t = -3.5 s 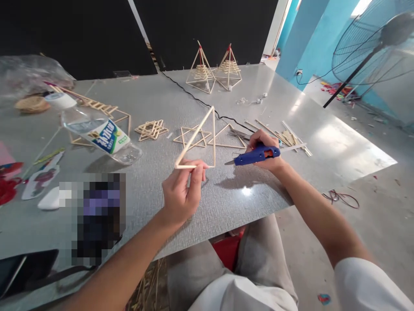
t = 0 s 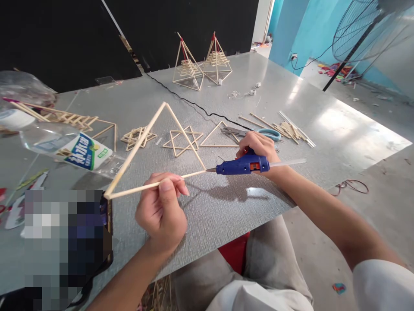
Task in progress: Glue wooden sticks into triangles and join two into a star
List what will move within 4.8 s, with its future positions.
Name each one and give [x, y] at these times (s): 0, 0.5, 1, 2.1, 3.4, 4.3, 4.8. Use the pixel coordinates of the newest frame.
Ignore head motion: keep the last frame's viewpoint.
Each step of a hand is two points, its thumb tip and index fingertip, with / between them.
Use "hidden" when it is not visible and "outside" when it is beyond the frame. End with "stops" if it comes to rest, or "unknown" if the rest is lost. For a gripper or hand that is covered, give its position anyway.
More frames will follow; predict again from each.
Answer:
wooden stick triangle: [160, 157] [160, 154] [166, 155] [176, 156] [174, 156] [182, 157] [186, 157]
left hand: [167, 181]/[183, 187] [160, 168]/[174, 176] [157, 160]/[169, 170] [161, 157]/[171, 168] [162, 159]/[177, 171] [181, 186]/[193, 187] [184, 193]/[195, 191]
right hand: [235, 155]/[242, 155] [234, 157]/[242, 156] [235, 157]/[242, 156] [235, 157]/[241, 156] [242, 174]/[241, 157] [239, 160]/[242, 158] [241, 168]/[241, 158]

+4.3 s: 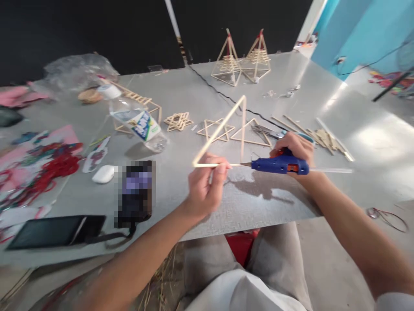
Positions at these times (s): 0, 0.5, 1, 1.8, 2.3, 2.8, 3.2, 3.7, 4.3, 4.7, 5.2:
wooden stick triangle: [227, 143] [234, 143] [229, 144] [229, 145] [220, 136] [191, 181] [202, 193] [204, 197] [192, 189] [198, 191] [201, 192]
blue hot glue gun: [280, 165] [283, 165] [278, 164] [278, 165] [277, 165] [288, 170] [275, 182] [272, 183] [274, 182] stops
left hand: [222, 167]/[231, 171] [227, 172]/[234, 174] [224, 168]/[233, 171] [224, 170]/[233, 172] [211, 159]/[220, 166] [221, 149]/[213, 169] [227, 157]/[219, 177] [229, 158]/[220, 178] [225, 150]/[216, 173] [226, 153]/[218, 174] [225, 155]/[219, 175]
right hand: [273, 157]/[275, 156] [274, 164]/[274, 156] [273, 160]/[274, 156] [270, 154]/[275, 154] [270, 153]/[275, 155] [267, 160]/[276, 160] [257, 174]/[265, 173] stops

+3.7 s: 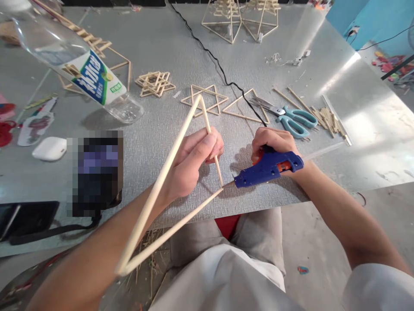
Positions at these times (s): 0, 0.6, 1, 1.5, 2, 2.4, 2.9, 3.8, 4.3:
wooden stick triangle: [181, 185] [162, 174] [172, 177] [177, 178] [180, 179] [171, 175] [169, 171] [210, 177] [238, 125]
blue hot glue gun: [268, 168] [272, 166] [272, 166] [273, 166] [271, 166] [273, 166] [273, 166] [272, 167] [279, 153]
left hand: [217, 132]/[206, 160] [212, 119]/[200, 153] [214, 125]/[203, 154] [212, 128]/[204, 155] [212, 127]/[204, 156] [211, 120]/[201, 151] [210, 116]/[200, 150] [217, 131]/[210, 158] [203, 118]/[204, 147]
right hand: [247, 160]/[258, 158] [250, 156]/[261, 155] [250, 156]/[261, 155] [250, 158]/[261, 155] [250, 159]/[260, 156] [251, 160]/[262, 156] [251, 161]/[261, 156] [252, 152]/[260, 155] [257, 143]/[270, 143]

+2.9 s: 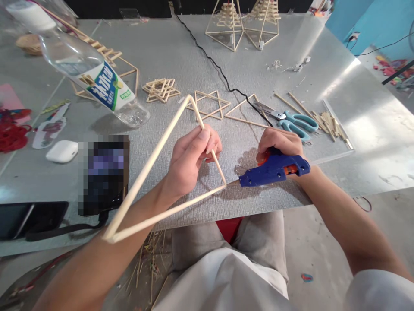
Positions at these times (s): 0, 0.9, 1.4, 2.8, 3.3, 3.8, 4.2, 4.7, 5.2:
wooden stick triangle: [175, 174] [213, 179] [240, 130] [220, 121] [218, 123] [220, 126] [222, 127] [221, 126] [219, 130]
blue hot glue gun: [274, 169] [273, 170] [280, 156] [271, 164] [271, 164] [272, 167] [272, 164] [270, 165] [271, 168]
left hand: [213, 122]/[204, 154] [220, 136]/[213, 161] [208, 124]/[207, 150] [215, 125]/[212, 147] [213, 115]/[209, 143] [216, 120]/[211, 145] [219, 122]/[213, 146] [216, 121]/[214, 146] [211, 111]/[206, 139]
right hand: [252, 164]/[262, 159] [254, 155]/[261, 159] [259, 147]/[271, 147] [254, 149]/[264, 153] [254, 148]/[264, 152] [254, 150]/[263, 154] [253, 150]/[264, 153] [255, 149]/[262, 155] [255, 150]/[263, 157]

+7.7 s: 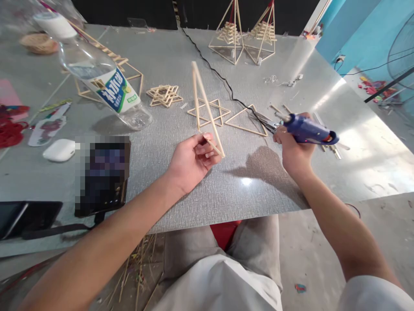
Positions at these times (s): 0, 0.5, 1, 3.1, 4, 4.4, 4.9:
wooden stick triangle: [206, 118] [185, 145] [189, 152] [189, 152] [189, 149] [190, 148] [207, 143]
blue hot glue gun: [309, 131] [292, 149] [272, 170] [271, 172] [273, 171] [310, 133] [301, 115]
left hand: [214, 135]/[202, 140] [215, 136]/[202, 144] [217, 138]/[202, 145] [214, 139]/[203, 145] [216, 138]/[204, 146] [215, 139]/[207, 146] [216, 130]/[212, 149]

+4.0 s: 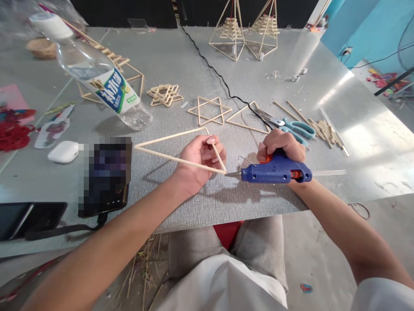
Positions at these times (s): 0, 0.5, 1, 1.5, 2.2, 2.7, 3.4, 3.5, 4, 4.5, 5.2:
wooden stick triangle: [189, 149] [190, 147] [208, 142] [251, 197] [199, 189] [197, 193] [193, 193] [193, 193] [192, 192] [191, 200] [190, 200]
blue hot glue gun: [276, 170] [316, 129] [306, 111] [293, 116] [246, 145] [240, 147] stops
left hand: [217, 136]/[205, 145] [216, 138]/[208, 146] [217, 129]/[213, 148] [238, 169]/[218, 186] [183, 174]/[184, 177] [198, 210]/[193, 181] [197, 206]/[193, 174] [197, 206]/[193, 173] [196, 205]/[192, 174] [193, 212]/[189, 177] [194, 210]/[190, 174]
right hand: [254, 158]/[268, 156] [278, 124]/[289, 130] [281, 114]/[285, 123] [277, 120]/[286, 115] [259, 147]/[250, 136] [257, 156]/[244, 145] [200, 216]/[198, 178] [200, 215]/[197, 177] [202, 214]/[198, 178] [190, 209]/[191, 167] [182, 205]/[189, 165]

